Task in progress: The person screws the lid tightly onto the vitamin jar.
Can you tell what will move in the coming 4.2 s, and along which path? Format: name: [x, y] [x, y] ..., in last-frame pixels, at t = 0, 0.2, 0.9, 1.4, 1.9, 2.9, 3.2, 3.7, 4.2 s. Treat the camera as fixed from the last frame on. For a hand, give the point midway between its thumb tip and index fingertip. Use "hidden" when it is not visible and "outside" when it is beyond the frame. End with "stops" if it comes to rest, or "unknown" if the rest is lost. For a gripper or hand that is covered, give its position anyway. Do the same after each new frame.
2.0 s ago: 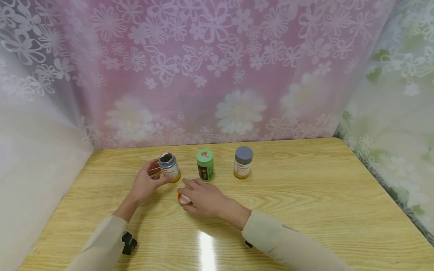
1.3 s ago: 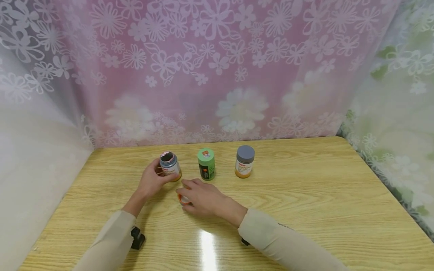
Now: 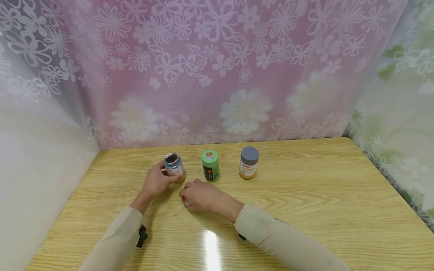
gray jar lid with orange lining: [185, 199] [186, 198] [186, 184] [185, 174] [183, 164] [171, 152] [170, 154] stops
right hand: [191, 202] [189, 200] [184, 186] [182, 175] [182, 166] [173, 155] [172, 158] [172, 162] [171, 157]

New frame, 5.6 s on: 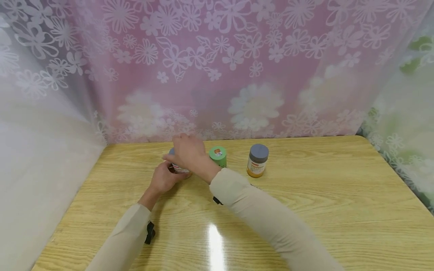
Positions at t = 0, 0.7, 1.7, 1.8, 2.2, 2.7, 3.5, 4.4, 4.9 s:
right hand: [174, 149] [176, 159] [177, 157] [177, 154] [171, 155] [176, 155] [176, 159] stops

